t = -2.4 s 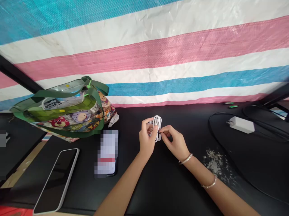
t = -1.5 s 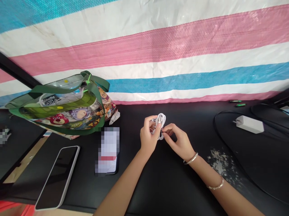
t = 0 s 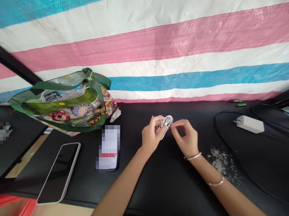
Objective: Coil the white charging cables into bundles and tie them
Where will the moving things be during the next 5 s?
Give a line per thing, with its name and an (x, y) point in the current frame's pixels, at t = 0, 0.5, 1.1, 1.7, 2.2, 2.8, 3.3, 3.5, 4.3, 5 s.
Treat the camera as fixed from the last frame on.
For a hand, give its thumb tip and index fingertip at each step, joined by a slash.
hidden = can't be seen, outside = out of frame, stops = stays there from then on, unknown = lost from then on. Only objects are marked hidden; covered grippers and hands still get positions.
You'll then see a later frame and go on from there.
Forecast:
white USB charging cable: (166, 125) (169, 128) (165, 126) (163, 125) (164, 127) (163, 126) (164, 127) (163, 128) (162, 129) (167, 133)
black twist tie: (171, 125) (183, 122) (175, 121) hidden hidden hidden hidden hidden hidden (174, 125)
left hand: (164, 126)/(163, 119) (169, 133)/(172, 124) (162, 127)/(167, 121) (160, 123)/(161, 118) (157, 122)/(159, 119) (155, 117)/(154, 116) (155, 114)/(152, 115) (149, 110)/(149, 114) (148, 109)/(148, 111) (162, 121)/(160, 115)
right hand: (173, 125)/(172, 128) (184, 120)/(185, 123) (179, 122)/(174, 122) (164, 127)/(164, 128) (166, 126)/(166, 129) (174, 124)/(171, 124) (179, 121)/(175, 123) (181, 119)/(177, 123) (176, 129)/(177, 130) (176, 138)/(176, 145)

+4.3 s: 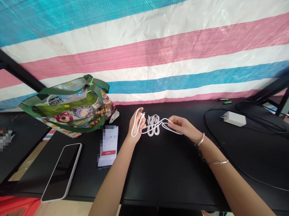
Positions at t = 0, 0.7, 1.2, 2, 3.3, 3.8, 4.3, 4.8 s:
white USB charging cable: (156, 125) (160, 128) (159, 131) (162, 118) (163, 122) (165, 126) (165, 126) (160, 124)
left hand: (143, 108)/(144, 110) (155, 117)/(154, 113) (148, 114)/(147, 109) (123, 110)/(124, 106) (142, 113)/(144, 109) (138, 114)/(142, 109) (138, 112)/(140, 107) (143, 113)/(145, 110)
right hand: (167, 124)/(170, 126) (168, 131)/(169, 139) (169, 137)/(166, 141) (218, 111)/(207, 126) (174, 113)/(178, 120) (177, 118)/(181, 124) (194, 107)/(195, 115) (159, 124)/(158, 126)

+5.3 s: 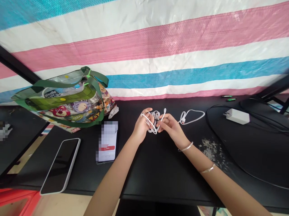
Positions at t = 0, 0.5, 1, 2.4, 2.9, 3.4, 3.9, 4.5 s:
white USB charging cable: (160, 122) (157, 122) (156, 122) (162, 126) (158, 126) (154, 127) (158, 126) (159, 127)
left hand: (150, 112)/(152, 110) (152, 113)/(155, 113) (153, 115)/(157, 119) (163, 119)/(169, 118) (154, 112)/(157, 117) (147, 106)/(145, 115) (156, 110)/(158, 112) (158, 111)/(161, 112)
right hand: (157, 122)/(159, 119) (158, 124)/(153, 127) (162, 120)/(156, 120) (160, 123)/(163, 123) (170, 118)/(168, 118) (172, 132)/(173, 134) (168, 121)/(164, 121) (170, 117)/(165, 119)

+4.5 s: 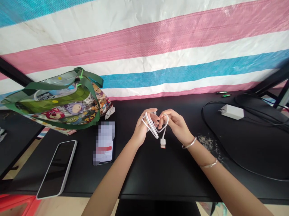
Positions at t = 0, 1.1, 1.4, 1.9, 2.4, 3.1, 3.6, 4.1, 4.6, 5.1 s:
white USB charging cable: (154, 125) (153, 125) (153, 126) (155, 127) (147, 124) (147, 124) (149, 124) (150, 125) (153, 126) (153, 123)
left hand: (152, 110)/(156, 111) (155, 111)/(159, 113) (157, 113)/(161, 113) (160, 115)/(164, 121) (143, 107)/(145, 115) (144, 106)/(146, 113) (150, 110)/(152, 111) (153, 117)/(159, 113) (154, 113)/(158, 110) (151, 113)/(156, 108)
right hand: (163, 115)/(160, 118) (164, 113)/(163, 115) (161, 114)/(161, 115) (156, 119)/(159, 119) (159, 122)/(154, 130) (160, 128)/(157, 129) (152, 124)/(151, 126) (150, 125)/(145, 129) (152, 123)/(148, 127) (155, 121)/(153, 124)

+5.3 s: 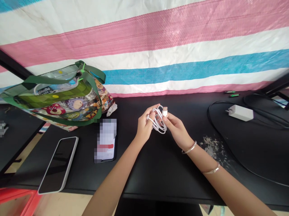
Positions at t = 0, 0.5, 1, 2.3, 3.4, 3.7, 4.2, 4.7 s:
white USB charging cable: (158, 122) (158, 121) (160, 120) (160, 121) (159, 123) (159, 122) (163, 120) (171, 117)
left hand: (156, 111)/(161, 106) (157, 111)/(161, 107) (157, 110)/(160, 107) (156, 112)/(157, 111) (157, 110)/(157, 120) (154, 108)/(153, 120) (154, 109)/(157, 113) (164, 122)/(164, 116)
right hand: (162, 117)/(158, 122) (163, 116)/(161, 122) (166, 113)/(163, 120) (162, 118)/(163, 121) (164, 116)/(162, 125) (163, 118)/(158, 125) (168, 114)/(162, 120) (179, 109)/(172, 114)

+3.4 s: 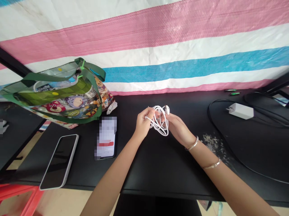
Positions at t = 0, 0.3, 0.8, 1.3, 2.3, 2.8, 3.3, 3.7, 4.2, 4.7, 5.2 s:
white USB charging cable: (159, 121) (159, 120) (163, 117) (171, 114) (166, 115) (166, 115) (166, 114) (165, 115) (164, 115) (159, 113) (158, 113)
left hand: (157, 108)/(156, 118) (154, 106)/(153, 117) (154, 106)/(157, 111) (163, 120)/(164, 113) (161, 118)/(162, 114) (159, 118)/(164, 110) (158, 117)/(163, 106) (158, 118)/(163, 107) (158, 114)/(162, 110) (154, 109)/(155, 105) (153, 109)/(155, 104)
right hand: (164, 114)/(162, 123) (163, 115)/(158, 123) (168, 111)/(162, 118) (179, 106)/(172, 112) (168, 111)/(163, 116) (170, 110)/(164, 116) (171, 110)/(163, 114) (172, 110)/(162, 115) (173, 108)/(167, 114) (169, 111)/(165, 115) (169, 110)/(162, 116)

